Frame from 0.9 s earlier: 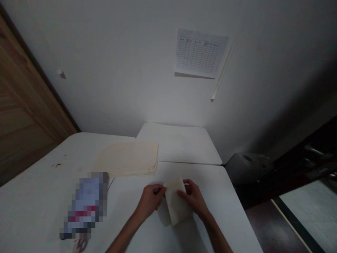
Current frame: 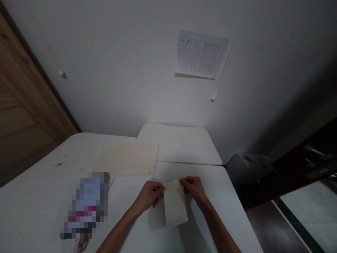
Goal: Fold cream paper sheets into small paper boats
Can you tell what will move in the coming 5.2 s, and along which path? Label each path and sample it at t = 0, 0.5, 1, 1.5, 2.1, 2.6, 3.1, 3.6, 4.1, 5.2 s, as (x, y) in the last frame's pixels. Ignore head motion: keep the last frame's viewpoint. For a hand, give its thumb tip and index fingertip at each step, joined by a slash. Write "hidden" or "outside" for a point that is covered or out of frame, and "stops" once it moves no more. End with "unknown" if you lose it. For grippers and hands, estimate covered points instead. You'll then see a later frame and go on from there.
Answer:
folded cream paper sheet: (175, 202) (171, 200) (171, 200) (171, 200) (170, 199) (169, 200) (169, 198) (171, 189) stops
left hand: (167, 187)/(164, 197) (163, 185)/(162, 191) (163, 185)/(161, 191) (166, 204)/(159, 218) (166, 204)/(158, 216) (164, 210)/(155, 222) (165, 209)/(155, 221) (165, 198)/(161, 211) (166, 201)/(161, 214) (161, 205)/(165, 199)
right hand: (180, 180)/(179, 183) (178, 181)/(178, 181) (176, 189)/(173, 190) (176, 189)/(172, 189) (178, 202)/(177, 203) (176, 213)/(176, 203) (178, 209)/(177, 210) (180, 193)/(179, 192) (179, 198)/(182, 193) (181, 201)/(182, 197)

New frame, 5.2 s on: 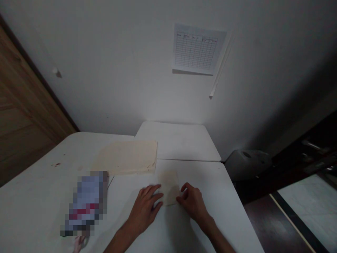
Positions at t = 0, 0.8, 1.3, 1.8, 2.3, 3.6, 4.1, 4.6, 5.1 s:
left hand: (161, 202)/(164, 196) (160, 201)/(164, 196) (160, 201)/(164, 196) (160, 201)/(164, 196) (159, 202)/(166, 198) (172, 231)/(180, 205) (174, 231)/(181, 207) (171, 233)/(181, 206) (172, 233)/(181, 206)
right hand: (180, 198)/(181, 193) (183, 205)/(178, 204) (188, 209)/(180, 207) (180, 200)/(178, 200) (180, 202)/(177, 195) (179, 200)/(178, 195) (177, 201)/(179, 195) (177, 182)/(181, 182) (178, 167)/(181, 169)

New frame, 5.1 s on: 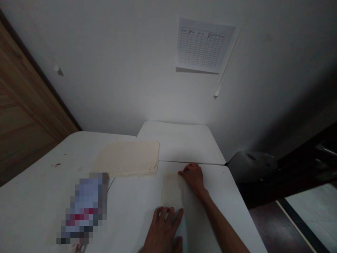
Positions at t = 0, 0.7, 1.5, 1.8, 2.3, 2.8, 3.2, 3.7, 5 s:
folded cream paper sheet: (173, 191) (176, 192) (174, 192) (174, 190) (173, 193) (173, 194) (179, 187) (178, 189) (175, 193)
left hand: (174, 241)/(183, 212) (173, 190)/(177, 181) (172, 196)/(170, 178) (170, 210)/(175, 193) (168, 210)/(171, 205) (168, 214)/(171, 201) (165, 213)/(173, 212) (163, 218)/(174, 212) (160, 207)/(166, 206)
right hand: (181, 170)/(184, 172) (182, 196)/(180, 184) (182, 213)/(180, 183) (182, 214)/(179, 178) (182, 210)/(179, 191) (184, 199)/(182, 201) (189, 197)/(191, 202) (186, 199)/(180, 198) (185, 211)/(182, 199)

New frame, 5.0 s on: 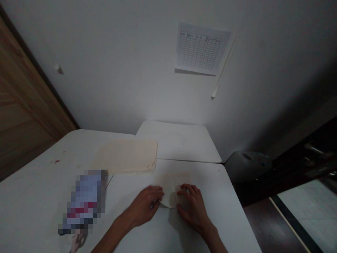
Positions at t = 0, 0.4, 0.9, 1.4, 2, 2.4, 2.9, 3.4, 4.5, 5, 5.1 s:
left hand: (157, 202)/(163, 202) (162, 193)/(165, 195) (164, 190)/(166, 192) (168, 184)/(169, 185) (171, 183)/(172, 184) (171, 184)/(172, 183) (171, 184)/(173, 183) (171, 184)/(173, 183) (171, 183)/(173, 183) (168, 210)/(174, 208) (168, 209)/(174, 208)
right hand: (182, 206)/(178, 195) (181, 206)/(178, 195) (181, 207)/(178, 195) (181, 207)/(178, 194) (180, 207)/(178, 190) (180, 207)/(177, 188) (179, 207)/(176, 187) stops

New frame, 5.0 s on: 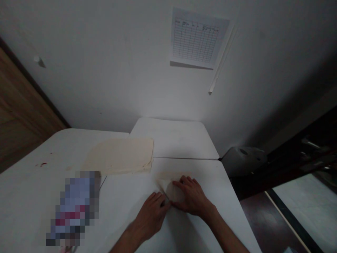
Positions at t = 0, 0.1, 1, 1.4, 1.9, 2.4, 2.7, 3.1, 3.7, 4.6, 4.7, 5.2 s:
left hand: (165, 210)/(172, 207) (165, 210)/(172, 208) (151, 190)/(157, 183) (154, 195)/(163, 186) (159, 205)/(172, 194) (161, 205)/(173, 193) (161, 204)/(172, 194) (160, 205)/(173, 197) (158, 205)/(169, 195) (151, 193)/(156, 183) (156, 195)/(163, 187) (170, 194)/(173, 189)
right hand: (173, 206)/(174, 183) (173, 206)/(173, 183) (176, 208)/(173, 183) (176, 208)/(173, 183) (176, 208)/(173, 183) (176, 208)/(173, 184) (176, 208)/(173, 184) (175, 207)/(173, 183) (176, 208)/(173, 183) (176, 208)/(173, 183) (176, 208)/(173, 183) (188, 194)/(187, 179)

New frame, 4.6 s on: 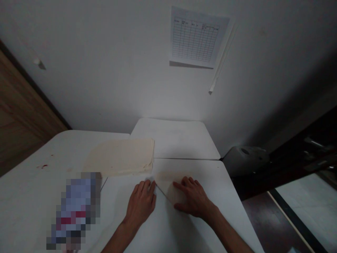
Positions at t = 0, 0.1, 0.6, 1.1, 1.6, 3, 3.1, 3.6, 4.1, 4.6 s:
folded cream paper sheet: (170, 186) (170, 185) (177, 187) (178, 188) (177, 189) (171, 187) (170, 187) (171, 189) (174, 191) (172, 187)
left hand: (152, 194)/(158, 184) (157, 196)/(164, 187) (171, 194)/(175, 190) (170, 200)/(175, 187) (169, 204)/(173, 190) (171, 206)/(171, 204) (170, 206)/(170, 203) (168, 205)/(173, 202) (164, 199)/(171, 188) (159, 195)/(165, 186)
right hand: (178, 209)/(174, 184) (178, 209)/(174, 184) (190, 194)/(189, 180) (194, 188)/(195, 176) (191, 200)/(182, 202) (177, 188)/(174, 179) (177, 187)/(174, 179) (182, 192)/(176, 184) (188, 208)/(184, 205) (179, 202)/(174, 204)

